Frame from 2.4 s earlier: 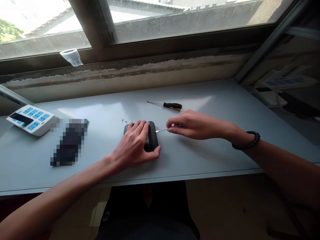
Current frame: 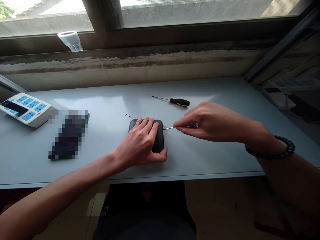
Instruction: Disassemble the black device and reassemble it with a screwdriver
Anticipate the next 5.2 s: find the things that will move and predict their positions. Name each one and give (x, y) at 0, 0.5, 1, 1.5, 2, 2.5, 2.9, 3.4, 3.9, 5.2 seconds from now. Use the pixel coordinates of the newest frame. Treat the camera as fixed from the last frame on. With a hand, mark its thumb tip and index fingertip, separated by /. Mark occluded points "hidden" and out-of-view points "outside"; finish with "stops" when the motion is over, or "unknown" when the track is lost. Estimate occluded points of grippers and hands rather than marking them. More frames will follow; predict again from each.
black device cover with label: (154, 137) (155, 137) (156, 137) (154, 136) (153, 134) (152, 134) (147, 133) (147, 134) (147, 136) (147, 137)
black device case: (157, 144) (160, 143) (159, 143) (159, 143) (163, 144) (162, 144) (153, 148) (152, 148) (149, 154) (147, 155)
clear-handled flathead screwdriver: (183, 126) (170, 123) (181, 125) (187, 123) (185, 131) (182, 139) (182, 138) (188, 137) (184, 155) (165, 165)
left hand: (164, 147)/(157, 126) (163, 145)/(160, 128) (164, 145)/(159, 125) (164, 149)/(162, 121) (164, 145)/(160, 117) (166, 145)/(159, 119) (148, 158)/(150, 121) (149, 154)/(144, 121) (143, 164)/(139, 127) (147, 166)/(139, 126)
right hand: (178, 128)/(188, 137) (185, 118)/(183, 118) (176, 128)/(181, 133) (184, 126)/(184, 131) (183, 134)/(184, 141) (178, 143)/(180, 148) (179, 142)/(177, 147) (185, 142)/(184, 146) (180, 156)/(177, 159) (184, 180)/(175, 183)

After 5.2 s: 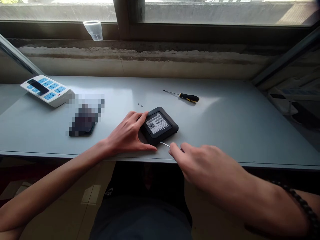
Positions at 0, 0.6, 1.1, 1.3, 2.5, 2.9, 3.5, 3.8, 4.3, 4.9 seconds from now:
black device cover with label: (158, 124) (160, 125) (158, 124) (158, 123) (159, 114) (160, 105) (141, 80) (142, 84) (154, 88) (188, 70)
black device case: (162, 135) (162, 136) (162, 134) (163, 133) (164, 125) stops
clear-handled flathead screwdriver: (174, 148) (172, 144) (200, 127) (200, 101) (192, 99) (196, 94) (202, 96) (200, 96) (214, 100) (214, 100)
left hand: (155, 150)/(151, 113) (157, 154)/(152, 113) (155, 143)/(147, 112) (153, 143)/(148, 113) (153, 129)/(150, 97) (157, 113)/(147, 94) (130, 71)/(142, 84) (130, 75)/(143, 85) (138, 78)/(154, 91) (152, 91)/(146, 92)
right hand: (191, 161)/(182, 163) (171, 146)/(183, 153) (190, 127)/(192, 133) (193, 104)/(194, 110) (188, 100)/(186, 105) (193, 90)/(187, 99) (198, 94)/(200, 91) (196, 94)/(198, 90) (172, 106)/(178, 64) (178, 95)/(204, 47)

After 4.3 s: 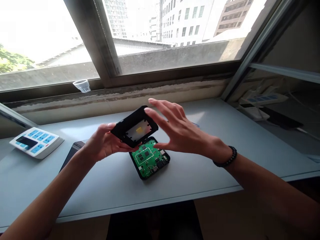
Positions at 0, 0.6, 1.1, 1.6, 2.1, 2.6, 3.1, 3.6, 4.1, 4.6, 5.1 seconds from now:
black device cover with label: (135, 127) (154, 111) (152, 122) (151, 122) (151, 123) (153, 117) (158, 116) (146, 123) (134, 111) (137, 116) (128, 123)
black device case: (150, 159) (150, 159) (157, 162) stops
green circuit board: (150, 158) (150, 158) (157, 162) stops
left hand: (118, 125)/(137, 128) (132, 133)/(131, 129) (150, 183)/(151, 145) (153, 188)/(150, 145) (142, 155)/(143, 140) (143, 131)/(146, 132) (141, 130)/(140, 130) (121, 130)/(125, 133) (117, 125)/(121, 127) (123, 131)/(128, 132) (119, 132)/(124, 133)
right hand: (154, 141)/(146, 112) (159, 128)/(165, 94) (158, 134)/(160, 106) (158, 134)/(161, 108) (157, 135)/(160, 110) (159, 127)/(163, 108) (159, 127)/(164, 107) (152, 133)/(156, 111) (140, 120)/(142, 102) (143, 124)/(143, 106) (132, 133)/(135, 113)

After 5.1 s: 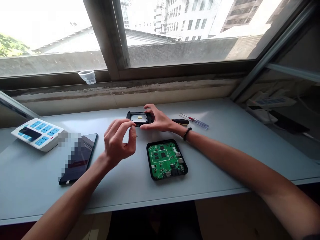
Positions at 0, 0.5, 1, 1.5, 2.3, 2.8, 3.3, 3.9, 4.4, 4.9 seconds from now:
black device cover with label: (140, 119) (153, 104) (153, 118) (157, 117) stops
left hand: (132, 128)/(137, 129) (131, 128)/(136, 129) (131, 128)/(135, 129) (136, 129)/(140, 130) (146, 138)/(150, 136) (149, 141)/(154, 140) (155, 147)/(156, 139) (160, 165)/(158, 139) (165, 186)/(162, 144) (163, 182)/(164, 144)
right hand: (140, 129)/(143, 108) (152, 114)/(159, 97) (155, 126)/(154, 104) (160, 126)/(156, 105) (179, 122)/(180, 117) (178, 118)/(182, 119) (176, 145)/(178, 146) (179, 155)/(185, 154) (182, 157)/(188, 157) (182, 156)/(190, 158)

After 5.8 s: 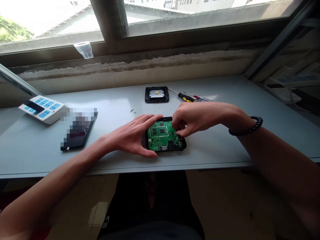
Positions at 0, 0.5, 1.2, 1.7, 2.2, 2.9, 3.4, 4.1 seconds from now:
black device case: (166, 135) (166, 135) (166, 135) (165, 136) (165, 135) (166, 136) (161, 136) (157, 133)
green circuit board: (165, 135) (165, 136) (165, 135) (165, 136) (164, 136) (165, 136) (161, 136) (155, 132)
left hand: (156, 156)/(162, 117) (157, 156)/(165, 119) (156, 157)/(165, 119) (156, 159)/(164, 118) (157, 158)/(163, 117) (157, 159)/(164, 114) (151, 158)/(158, 116) (149, 159)/(150, 111)
right hand: (181, 133)/(191, 129) (181, 133)/(189, 133) (181, 133)/(189, 133) (181, 134)/(187, 137) (180, 133)/(187, 132) (180, 134)/(188, 133) (176, 134)/(185, 133) (175, 129)/(170, 120)

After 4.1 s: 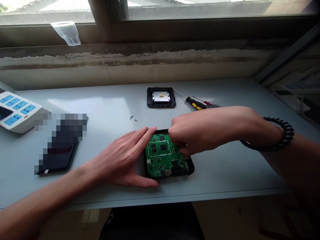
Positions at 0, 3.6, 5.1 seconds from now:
black device case: (168, 155) (164, 165) (164, 165)
green circuit board: (166, 155) (158, 136) (159, 132)
left hand: (157, 186)/(159, 125) (151, 156)/(147, 110) (148, 151)/(143, 108)
right hand: (190, 147)/(187, 138) (186, 135)/(199, 147) (173, 151)/(168, 107)

